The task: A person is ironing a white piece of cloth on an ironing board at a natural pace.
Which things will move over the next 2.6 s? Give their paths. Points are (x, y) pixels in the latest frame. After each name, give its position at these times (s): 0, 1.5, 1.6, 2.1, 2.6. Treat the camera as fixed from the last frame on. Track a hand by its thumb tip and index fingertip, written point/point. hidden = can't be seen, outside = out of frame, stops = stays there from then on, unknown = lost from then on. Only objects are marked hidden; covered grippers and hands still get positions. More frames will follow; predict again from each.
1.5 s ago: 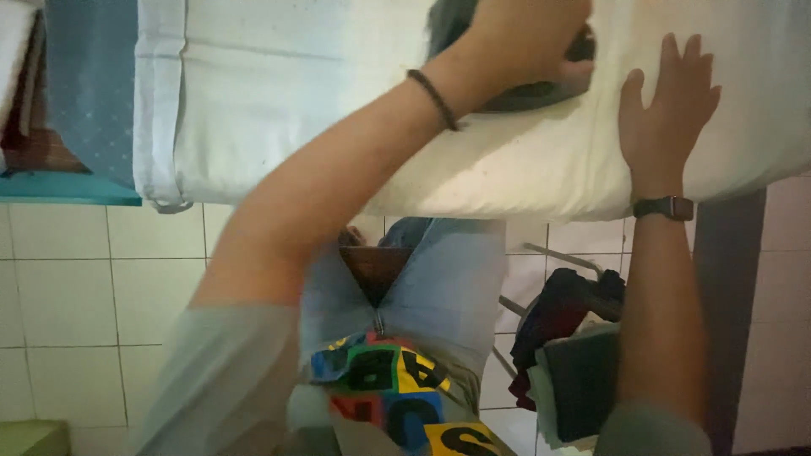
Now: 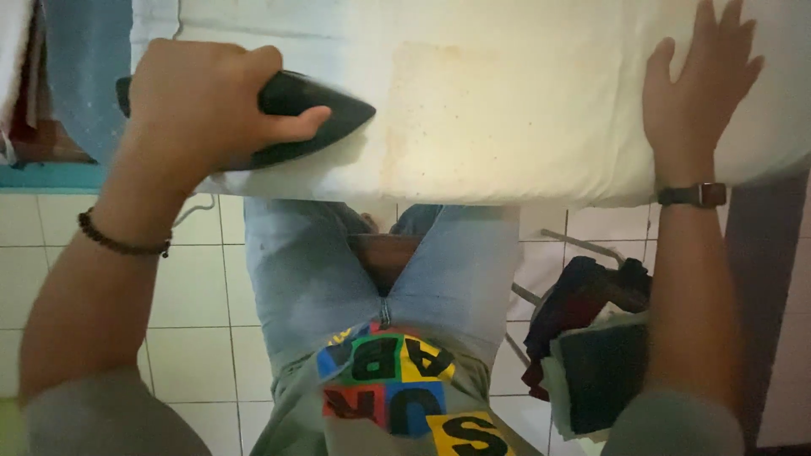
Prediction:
black clothes iron: (241, 117) (509, 158) (496, 155) (241, 137) (510, 113)
left hand: (332, 115)/(249, 101) (602, 191)/(554, 183) (588, 187)/(540, 176) (331, 142)/(261, 118) (603, 136)/(559, 118)

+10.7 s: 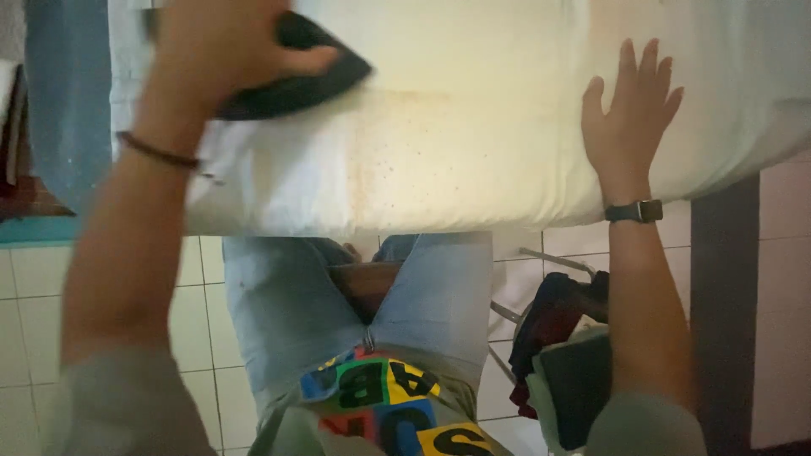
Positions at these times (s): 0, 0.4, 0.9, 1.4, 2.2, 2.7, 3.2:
black clothes iron: (256, 63) (481, 61) (203, 114) (480, 111) (323, 148) (412, 155) (296, 190)
left hand: (359, 57)/(304, 30) (562, 65)/(524, 37) (295, 106)/(213, 97) (567, 124)/(522, 122) (412, 161)/(351, 136) (494, 176)/(448, 161) (377, 205)/(319, 186)

